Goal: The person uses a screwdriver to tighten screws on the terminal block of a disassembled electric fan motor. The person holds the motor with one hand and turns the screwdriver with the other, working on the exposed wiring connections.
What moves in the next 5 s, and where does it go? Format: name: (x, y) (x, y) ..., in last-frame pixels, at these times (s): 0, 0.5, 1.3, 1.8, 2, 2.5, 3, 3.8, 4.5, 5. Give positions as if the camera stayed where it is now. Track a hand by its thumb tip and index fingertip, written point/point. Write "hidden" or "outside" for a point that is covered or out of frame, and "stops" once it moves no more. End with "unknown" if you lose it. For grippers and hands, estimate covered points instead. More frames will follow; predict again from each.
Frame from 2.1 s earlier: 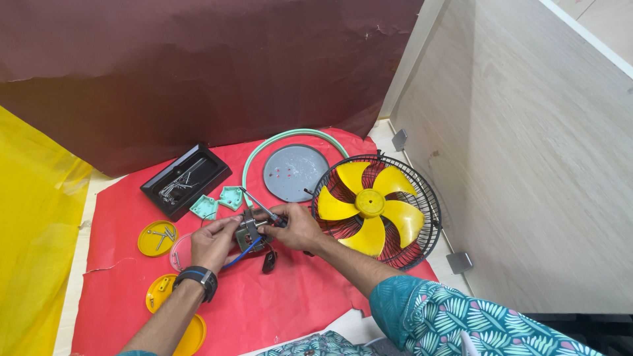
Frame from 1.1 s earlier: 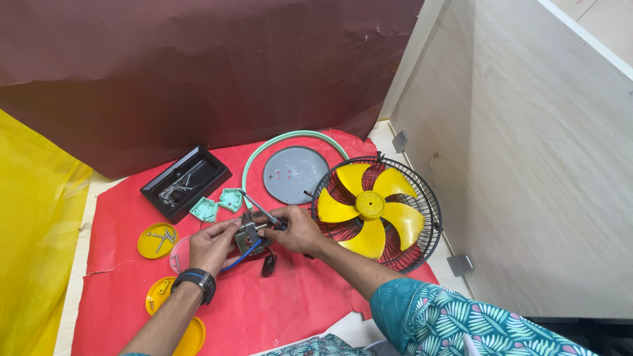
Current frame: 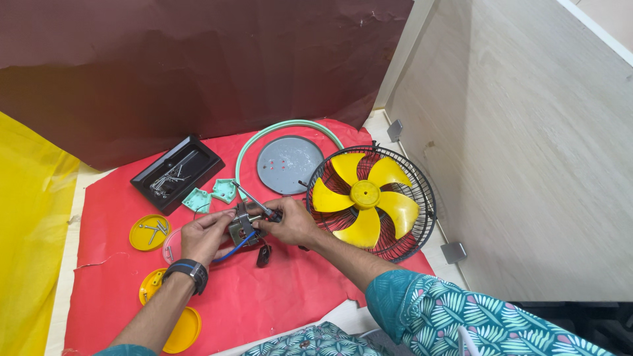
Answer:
left hand: (229, 214)/(234, 212) (229, 218)/(233, 214) (233, 218)/(236, 209) (229, 217)/(233, 208) (229, 213)/(232, 209) (226, 213)/(233, 209) (234, 214)/(237, 203) (234, 212)/(238, 210) (182, 218)/(176, 213) (155, 234)/(140, 226)

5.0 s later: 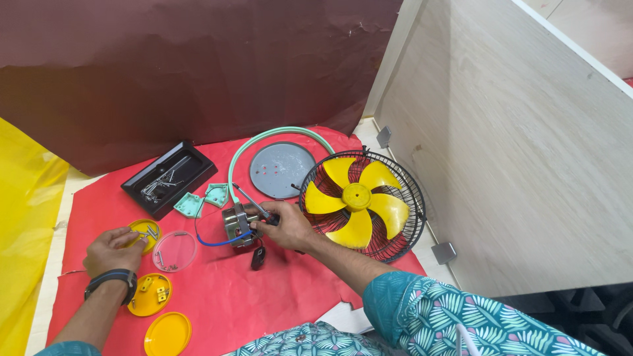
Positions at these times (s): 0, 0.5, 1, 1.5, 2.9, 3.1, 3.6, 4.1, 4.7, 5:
black-handled screwdriver: (266, 215) (269, 213) (264, 210) (255, 205) (260, 213) stops
left hand: (143, 239)/(128, 232) (230, 230)/(224, 218) (224, 227)/(222, 213) (222, 229)/(221, 216) (248, 233)/(240, 210) (248, 233)/(240, 215) (221, 223)/(223, 220) (152, 240)/(148, 237) (144, 240)/(135, 236) (211, 224)/(209, 213)
right hand: (253, 226)/(247, 212) (254, 225)/(249, 208) (247, 218)/(244, 209) (242, 210)/(244, 206) (245, 218)/(249, 218) (245, 218)/(249, 217) (245, 233)/(246, 215) (241, 248)/(249, 217) stops

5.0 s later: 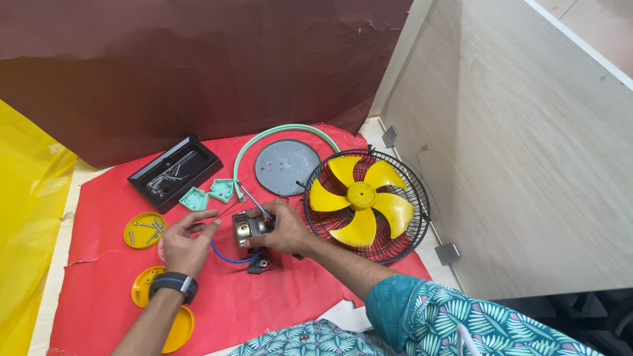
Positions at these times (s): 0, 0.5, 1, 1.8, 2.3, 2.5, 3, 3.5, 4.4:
black-handled screwdriver: (266, 215) (267, 215) (265, 218) (266, 219) (265, 219) (285, 210) (280, 222) stops
left hand: (217, 222)/(215, 211) (246, 234)/(247, 220) (243, 238)/(245, 223) (244, 240)/(245, 225) (245, 243)/(236, 218) (244, 244)/(229, 216) (241, 240)/(228, 212) (243, 240)/(230, 214) (242, 239)/(231, 217)
right hand: (248, 249)/(253, 218) (248, 248)/(252, 219) (247, 250)/(251, 220) (246, 252)/(250, 221) (251, 254)/(248, 224) (263, 223)/(265, 208) (258, 232)/(263, 218) (259, 234)/(266, 222) (261, 239)/(265, 227)

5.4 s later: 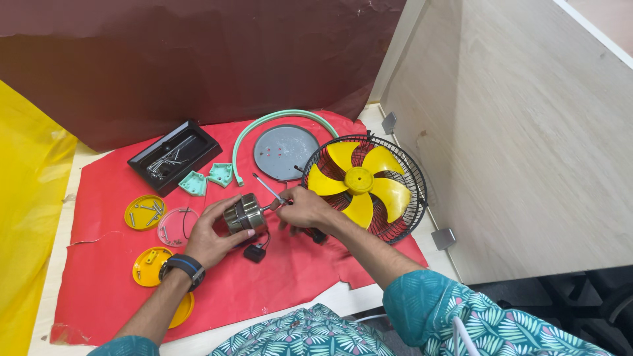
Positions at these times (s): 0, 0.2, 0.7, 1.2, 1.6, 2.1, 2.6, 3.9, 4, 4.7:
black-handled screwdriver: (283, 201) (295, 205) (297, 211) (298, 212) (297, 213) (298, 214) (299, 218) (299, 213) stops
left hand: (251, 235)/(239, 197) (250, 235)/(235, 202) (246, 236)/(233, 227) (242, 238)/(236, 230) stops
right hand: (285, 213)/(276, 209) (301, 218)/(282, 209) (310, 221)/(291, 211) (311, 222)/(288, 212) (309, 222)/(294, 207) (311, 217)/(293, 212) (310, 221)/(299, 209) (315, 218)/(297, 211) (316, 220)/(297, 210) (313, 220)/(310, 206)

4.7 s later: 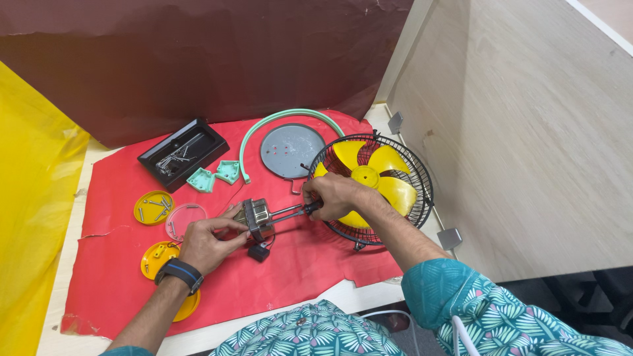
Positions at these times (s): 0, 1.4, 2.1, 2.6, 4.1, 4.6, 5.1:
black-handled screwdriver: (304, 210) (298, 212) (301, 211) (303, 213) (303, 215) (301, 210) (303, 194)
right hand: (318, 218)/(314, 205) (317, 215)/(303, 206) (323, 211)/(303, 204) (320, 219)/(310, 203) (319, 218)/(302, 208) (319, 211)/(301, 203) (311, 206)/(309, 205)

